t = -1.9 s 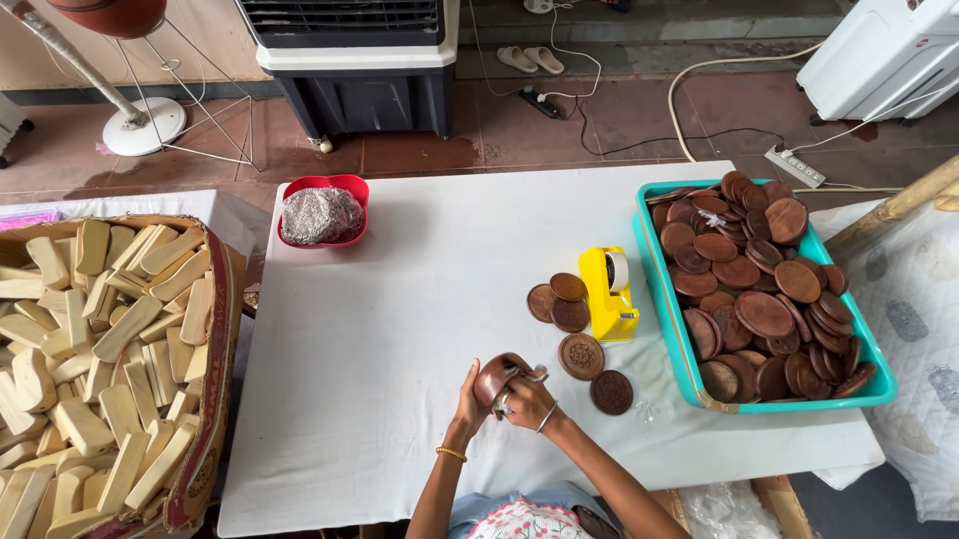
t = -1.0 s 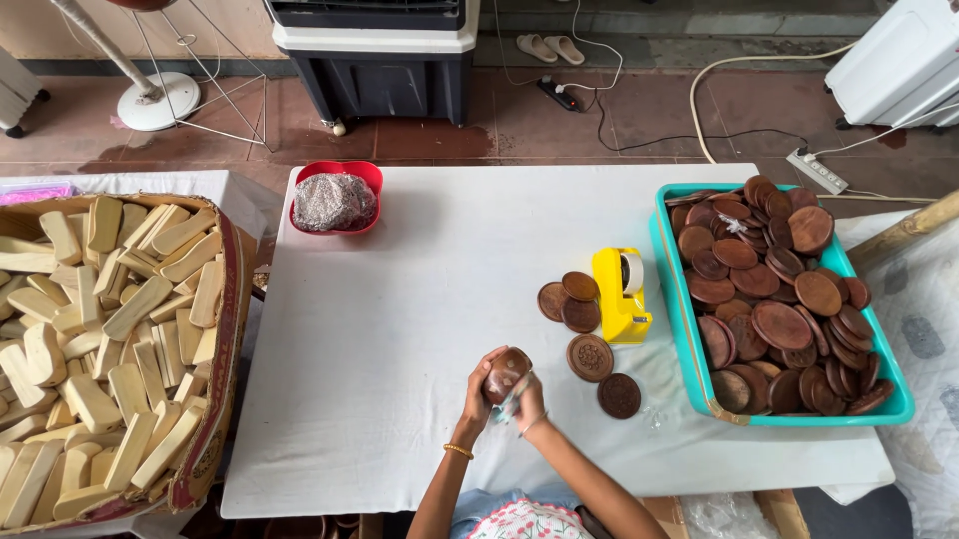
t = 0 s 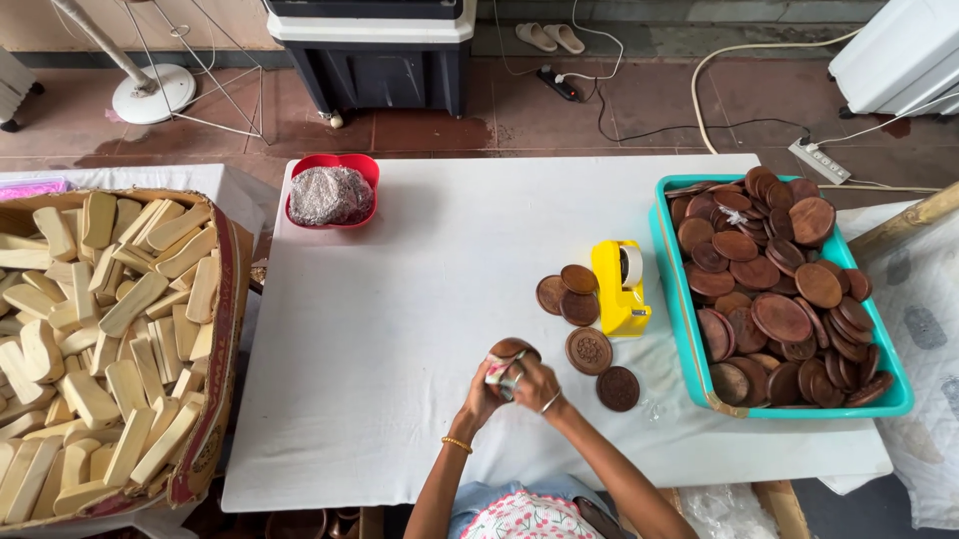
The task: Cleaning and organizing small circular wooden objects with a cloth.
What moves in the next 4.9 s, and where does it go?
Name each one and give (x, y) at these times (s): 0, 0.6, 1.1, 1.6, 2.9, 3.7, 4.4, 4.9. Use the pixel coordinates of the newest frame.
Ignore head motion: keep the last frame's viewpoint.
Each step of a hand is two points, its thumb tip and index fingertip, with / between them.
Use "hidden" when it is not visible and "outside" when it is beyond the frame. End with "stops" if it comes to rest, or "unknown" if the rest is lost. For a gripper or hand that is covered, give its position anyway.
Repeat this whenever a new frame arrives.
dark round wooden coaster holder: (509, 359) (480, 357) (506, 378) (509, 363) (507, 368) (494, 367) stops
light blue floral cloth: (503, 376) (533, 359) (501, 349) (534, 356) (518, 354) (514, 371) (502, 351) (505, 343)
left hand: (487, 356)/(509, 358) (452, 350)/(483, 346) (498, 360)/(508, 371) (541, 399)/(491, 333) (517, 383)/(501, 386) (509, 384)/(493, 381) (507, 378)/(499, 355) (516, 383)/(516, 375)
right hand: (503, 375)/(506, 357) (532, 357)/(538, 337) (494, 348)/(497, 338) (529, 340)/(524, 343) (510, 336)/(511, 342) (511, 342)/(507, 348) (471, 361)/(472, 352) (507, 336)/(512, 326)

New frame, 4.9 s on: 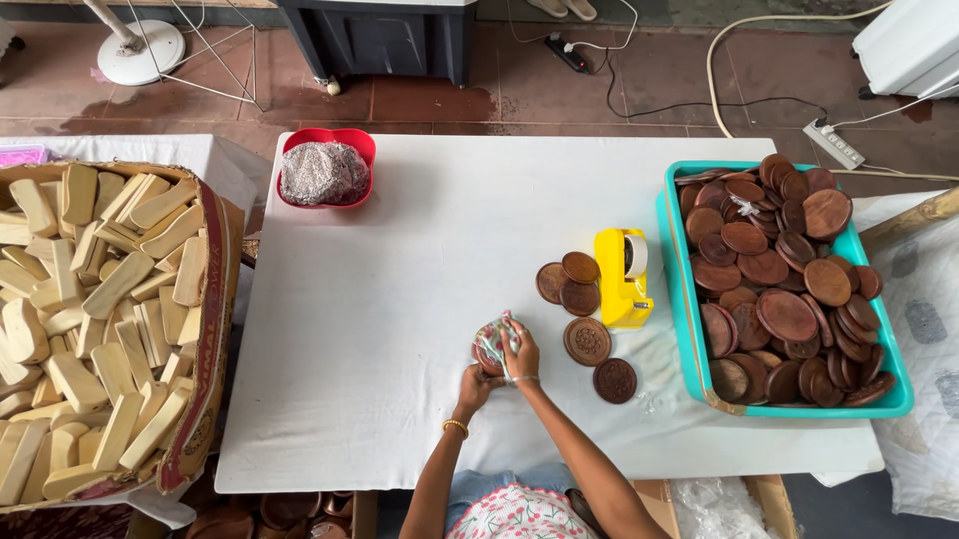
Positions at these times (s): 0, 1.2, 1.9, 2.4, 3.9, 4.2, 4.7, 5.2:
light blue floral cloth: (498, 338) (512, 354) (528, 334) (492, 336) (485, 352) (496, 372) (499, 361) (491, 353)
left hand: (508, 378)/(508, 370) (503, 379)/(498, 364) (479, 371)/(490, 357) (501, 376)/(474, 330) (496, 375)/(480, 341) (504, 399)/(489, 339) (515, 397)/(497, 340) (511, 382)/(482, 334)
right hand: (500, 331)/(506, 320) (511, 351)/(519, 326) (538, 327)/(541, 307) (490, 359)/(483, 337) (472, 355)/(493, 333) (486, 387)/(487, 363) (511, 371)/(503, 362) (484, 340)/(489, 340)

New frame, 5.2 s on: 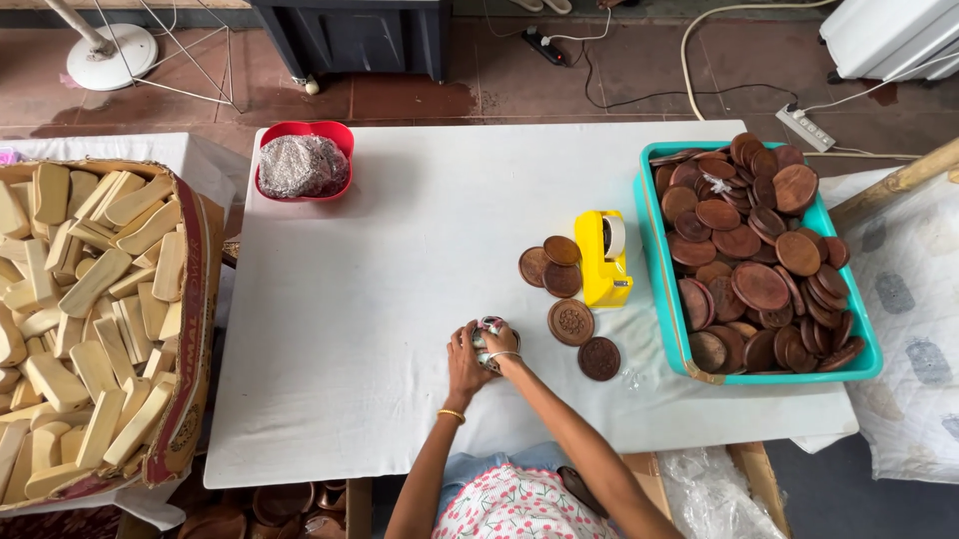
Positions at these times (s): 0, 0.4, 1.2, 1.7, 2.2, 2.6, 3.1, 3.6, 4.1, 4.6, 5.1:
light blue floral cloth: (485, 341) (479, 342) (483, 339) (488, 346) (506, 325) (495, 345) (499, 314) (506, 344) (490, 335) (489, 331) (491, 341)
left hand: (506, 367)/(476, 320) (494, 375)/(478, 328) (492, 375)/(477, 327) (490, 368)/(480, 331) (509, 387)/(468, 319) (482, 360)/(480, 345) (509, 380)/(473, 321) (504, 373)/(480, 325) (508, 377)/(481, 328) (499, 368)/(477, 333) (509, 371)/(477, 312)
right hand: (479, 329)/(483, 328) (473, 352)/(477, 340) (479, 335)/(490, 330) (473, 366)/(479, 340) (498, 327)/(505, 317) (480, 365)/(468, 338) (511, 326)/(506, 310) (494, 372)/(510, 348) (495, 352)/(491, 340) (487, 339)/(493, 318) (503, 345)/(491, 338)

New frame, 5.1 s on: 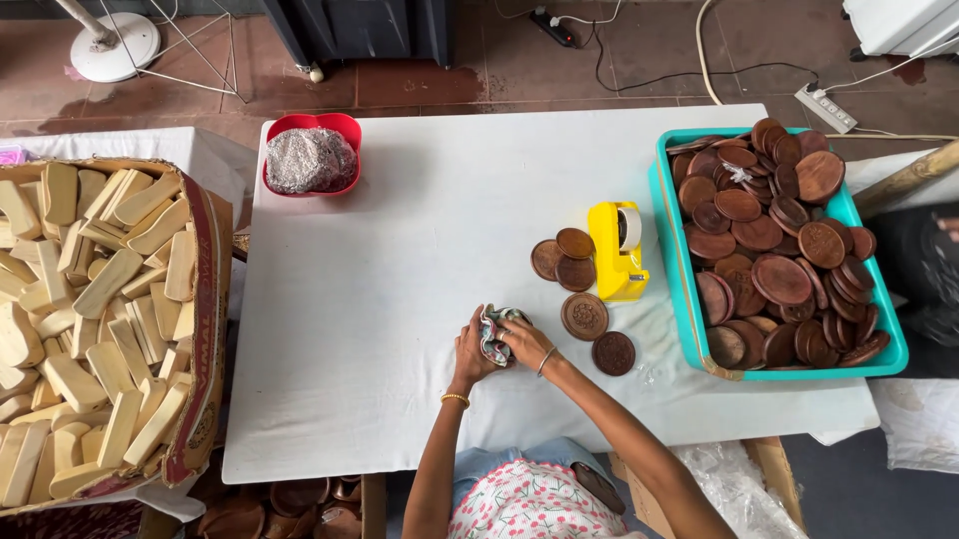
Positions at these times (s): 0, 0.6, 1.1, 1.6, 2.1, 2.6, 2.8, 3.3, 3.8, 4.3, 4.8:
left hand: (515, 364)/(481, 305) (516, 366)/(487, 315) (512, 353)/(488, 311) (509, 367)/(492, 311) (495, 366)/(487, 311) (497, 384)/(496, 310) (512, 370)/(494, 310) (510, 371)/(492, 315) (503, 379)/(488, 314) (513, 369)/(484, 313) (500, 352)/(480, 312)
right hand: (509, 338)/(496, 331) (500, 316)/(500, 311) (503, 334)/(505, 308) (500, 339)/(488, 325) (502, 339)/(485, 332) (503, 360)/(491, 348) (492, 346)/(490, 325) (501, 341)/(489, 334) (500, 349)/(488, 339) (485, 346)/(487, 335) (486, 376)/(492, 335)

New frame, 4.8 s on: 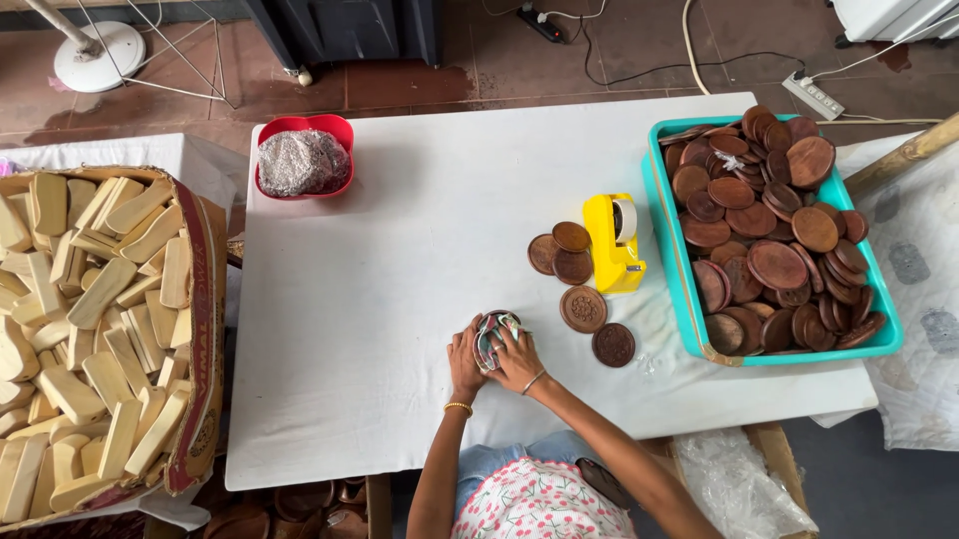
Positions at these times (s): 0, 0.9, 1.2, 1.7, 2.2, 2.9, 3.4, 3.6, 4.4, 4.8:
light blue floral cloth: (494, 338) (509, 337) (504, 337) (495, 349) (506, 333) (502, 339) (502, 326) (509, 333) (518, 339) (535, 335)
left hand: (500, 352)/(479, 313) (506, 359)/(478, 315) (510, 363)/(480, 315) (491, 349)/(484, 324) (502, 357)/(480, 315) (509, 359)/(481, 314) (508, 365)/(484, 312) (503, 362)/(499, 316) (499, 354)/(513, 313) (509, 340)/(516, 303)
right hand: (487, 377)/(492, 335) (502, 356)/(502, 331) (506, 354)/(500, 338) (493, 367)/(480, 337) (486, 360)/(489, 335) (498, 369)/(494, 336) (523, 334)/(509, 323) (513, 345)/(503, 343) (509, 350)/(512, 338) (545, 318)/(540, 318)

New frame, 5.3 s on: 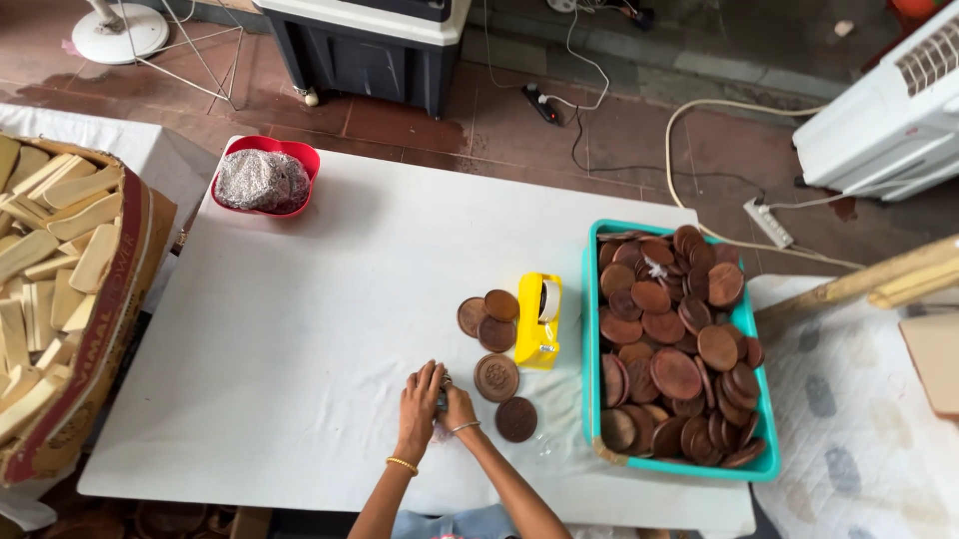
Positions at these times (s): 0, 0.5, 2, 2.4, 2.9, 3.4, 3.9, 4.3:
dark round wooden coaster holder: (435, 397) (441, 392) (411, 380) (417, 391) (427, 384) (412, 399) (414, 389) (409, 391)
light blue floral cloth: (442, 401) (451, 392) (454, 362) (436, 378) (428, 407) (415, 362) (448, 392) (421, 381)
left hand: (426, 406)/(438, 362) (432, 404)/(444, 363) (414, 412)/(397, 351) (417, 418)/(417, 360) (406, 407)/(420, 363) (422, 421)/(409, 373) (423, 417)/(405, 362) (407, 417)/(408, 357)
right hand: (431, 401)/(437, 381) (437, 395)/(445, 378) (449, 367)/(463, 354) (433, 397)/(433, 378) (417, 393)/(423, 394) (418, 382)/(417, 356) (448, 388)/(458, 381) (431, 394)/(419, 381)

